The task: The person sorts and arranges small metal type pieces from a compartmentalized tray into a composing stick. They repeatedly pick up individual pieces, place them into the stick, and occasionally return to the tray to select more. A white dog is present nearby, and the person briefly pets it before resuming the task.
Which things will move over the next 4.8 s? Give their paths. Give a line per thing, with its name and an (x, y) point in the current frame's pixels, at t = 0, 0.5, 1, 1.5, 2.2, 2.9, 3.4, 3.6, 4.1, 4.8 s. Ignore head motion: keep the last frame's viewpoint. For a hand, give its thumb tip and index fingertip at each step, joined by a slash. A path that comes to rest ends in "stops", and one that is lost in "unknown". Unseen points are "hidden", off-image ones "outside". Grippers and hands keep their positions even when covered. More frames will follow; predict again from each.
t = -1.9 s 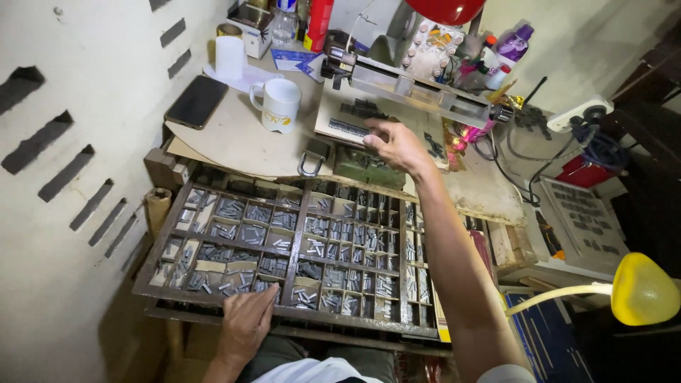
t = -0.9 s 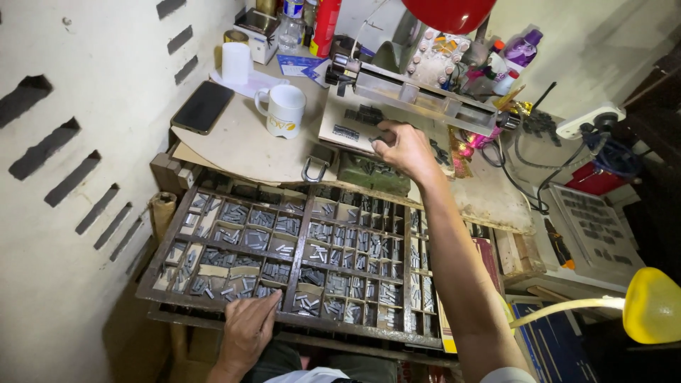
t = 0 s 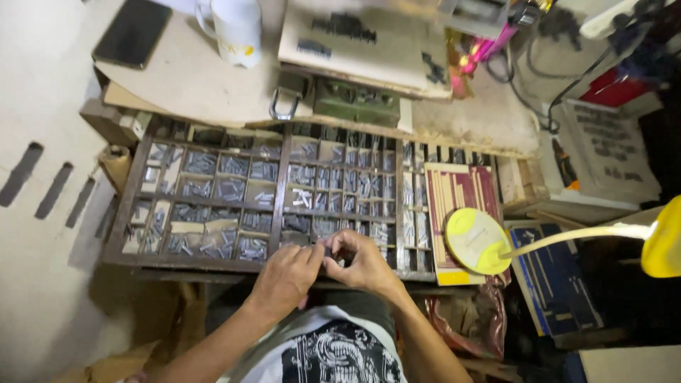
short row of metal type pieces: (326, 246) (325, 275) (321, 278) (279, 291) (280, 288) (293, 273) (300, 272) (299, 273) (291, 278) (292, 278)
left hand: (313, 256)/(321, 240) (322, 282)/(329, 268) (321, 281)/(329, 264) (284, 295)/(291, 285) (283, 296)/(289, 281) (295, 280)/(303, 266) (297, 273)/(306, 258) (296, 275)/(305, 256) (299, 280)/(307, 267) (298, 281)/(306, 268)
right hand: (322, 262)/(334, 251) (324, 288)/(327, 270) (326, 284)/(327, 273) (275, 254)/(273, 247) (361, 224)/(359, 215) (346, 199)/(343, 193) (304, 275)/(300, 262) (301, 276)/(298, 265) (335, 245)/(333, 244) (363, 226)/(375, 209)

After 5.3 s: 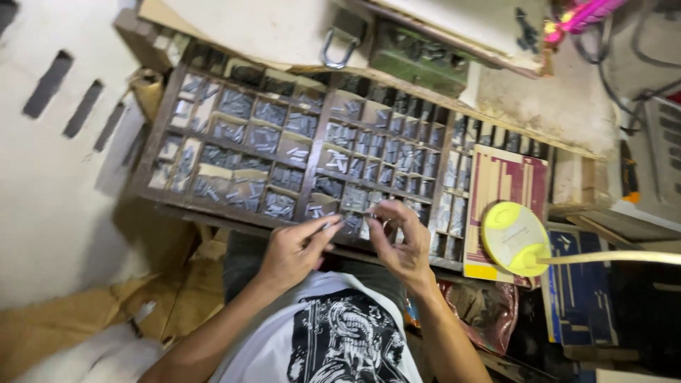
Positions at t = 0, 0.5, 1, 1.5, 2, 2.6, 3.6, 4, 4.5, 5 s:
short row of metal type pieces: (326, 226) (343, 228) (316, 225) (302, 230) (237, 217) (266, 223) (274, 229) (296, 224) (341, 213) (340, 215)
left hand: (331, 231)/(339, 219) (335, 229)/(346, 219) (322, 229)/(332, 221) (301, 229)/(308, 220) (245, 213)/(249, 200) (263, 218)/(268, 204) (275, 222)/(280, 212) (295, 217)/(302, 209) (344, 206)/(352, 199) (338, 213)/(346, 203)
right hand: (372, 217)/(382, 201) (349, 231)/(355, 209) (370, 220)/(371, 211) (330, 175)/(330, 169) (228, 118)/(224, 112) (272, 220)/(267, 210) (280, 226)/(280, 213) (303, 225)/(306, 216) (347, 216)/(352, 211) (348, 209)/(350, 208)

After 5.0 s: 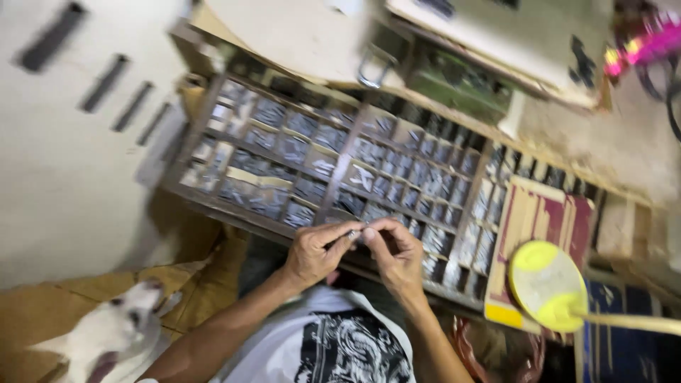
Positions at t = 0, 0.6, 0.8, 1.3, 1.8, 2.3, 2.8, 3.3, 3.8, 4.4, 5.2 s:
short row of metal type pieces: (354, 234) (304, 235) (322, 242) (330, 252) (308, 262) (281, 247) (293, 244) hidden hidden hidden hidden
left hand: (352, 232)/(361, 223) (306, 240)/(315, 228) (322, 244)/(333, 230) (327, 256)/(341, 237) (308, 268)/(316, 252) (286, 249)/(298, 229) (294, 249)/(302, 228) (282, 222)/(267, 203) (281, 225)/(271, 206) (241, 205)/(222, 180) (233, 207)/(219, 181)
right hand: (364, 228)/(366, 228) (324, 184)/(325, 176) (337, 237)/(335, 228) (333, 257)/(333, 247) (302, 218)/(302, 214) (266, 173)/(262, 177) (293, 244)/(292, 236) (309, 218)/(309, 211) (235, 155)/(235, 139) (499, 58)/(497, 47) (432, 20)/(439, 7)

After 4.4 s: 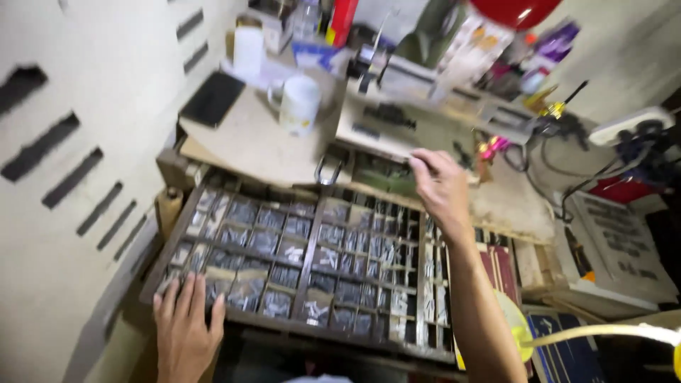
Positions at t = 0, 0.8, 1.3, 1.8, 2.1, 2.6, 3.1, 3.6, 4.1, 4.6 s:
short row of metal type pieces: (370, 132) (367, 135) (380, 137) (387, 140) (389, 141) (338, 280) (345, 315) (333, 319) (275, 322) (270, 303)
left hand: (222, 300)/(203, 279) (212, 304)/(198, 281) (213, 304)/(200, 281) (259, 301)/(248, 267) (321, 259)/(318, 231) (325, 291)/(340, 277) (340, 319)/(347, 306) (334, 323)/(339, 310) (284, 330)/(287, 319) (275, 310)/(276, 297)
right hand: (414, 160)/(411, 153) (366, 140)/(368, 130) (377, 141)/(375, 134) (392, 153)/(389, 144) (390, 155)/(403, 157) (334, 299)/(341, 273) (345, 321)/(349, 311) (343, 322)/(344, 318) (275, 226)/(276, 220) (335, 272)/(338, 263)

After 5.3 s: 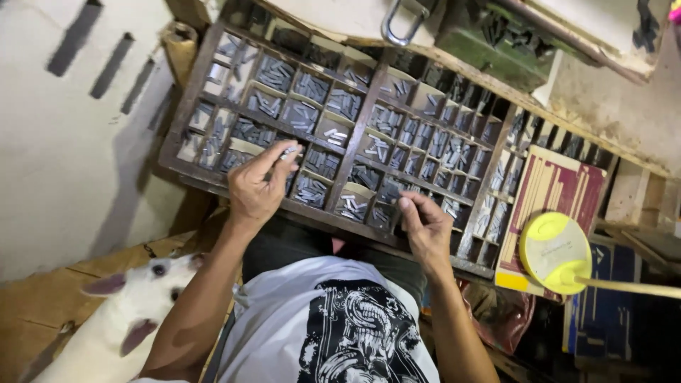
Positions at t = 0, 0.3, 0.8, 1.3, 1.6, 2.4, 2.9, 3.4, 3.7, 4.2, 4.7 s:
short row of metal type pieces: (288, 153) (290, 151) (293, 155) (296, 155) (295, 155) (297, 156) (302, 161) (306, 155) (308, 155) (309, 160) (303, 159)
left hand: (293, 155)/(296, 144) (295, 155)/(299, 145) (292, 158)/(297, 146) (296, 154)/(302, 142) (296, 155)/(302, 142) (296, 156)/(302, 142) (301, 160)/(308, 146) (305, 156)/(313, 145) (305, 154)/(312, 144) (302, 162)/(311, 151) (303, 160)/(311, 150)
right hand: (400, 202)/(396, 194) (398, 209)/(410, 191) (363, 144)/(360, 132) (316, 74)/(306, 79) (321, 81)/(320, 85) (309, 88)/(308, 87) (370, 125)/(364, 116) (369, 134)/(360, 123) (358, 75)/(350, 80) (380, 148)/(390, 109) (388, 179)/(426, 127)

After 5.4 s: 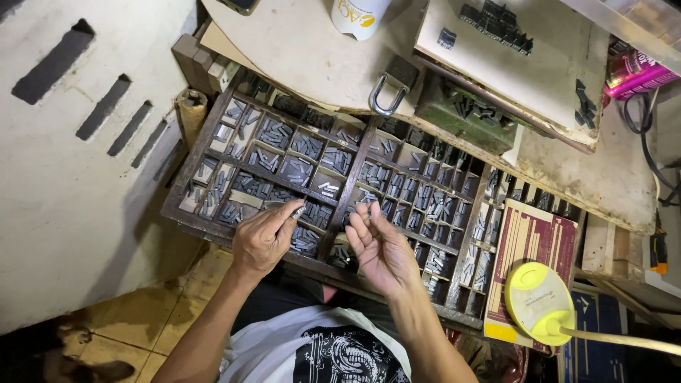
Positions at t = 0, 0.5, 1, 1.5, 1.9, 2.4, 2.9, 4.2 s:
short row of metal type pieces: (298, 212) (297, 208) (356, 262) (371, 280) (346, 279) (290, 285) (299, 281) (353, 285)
left hand: (298, 211)/(304, 203) (298, 209)/(303, 197) (354, 263)/(363, 251) (365, 282)/(378, 270) (349, 284)/(355, 272) (294, 294)/(300, 289) (302, 289)/(311, 276) (351, 288)/(365, 272)
right hand: (374, 211)/(366, 205) (345, 131)/(347, 128) (362, 265)/(365, 250) (371, 285)/(375, 273) (377, 270)/(378, 266) (210, 222)/(211, 213) (356, 245)/(355, 239) (355, 289)/(357, 281)

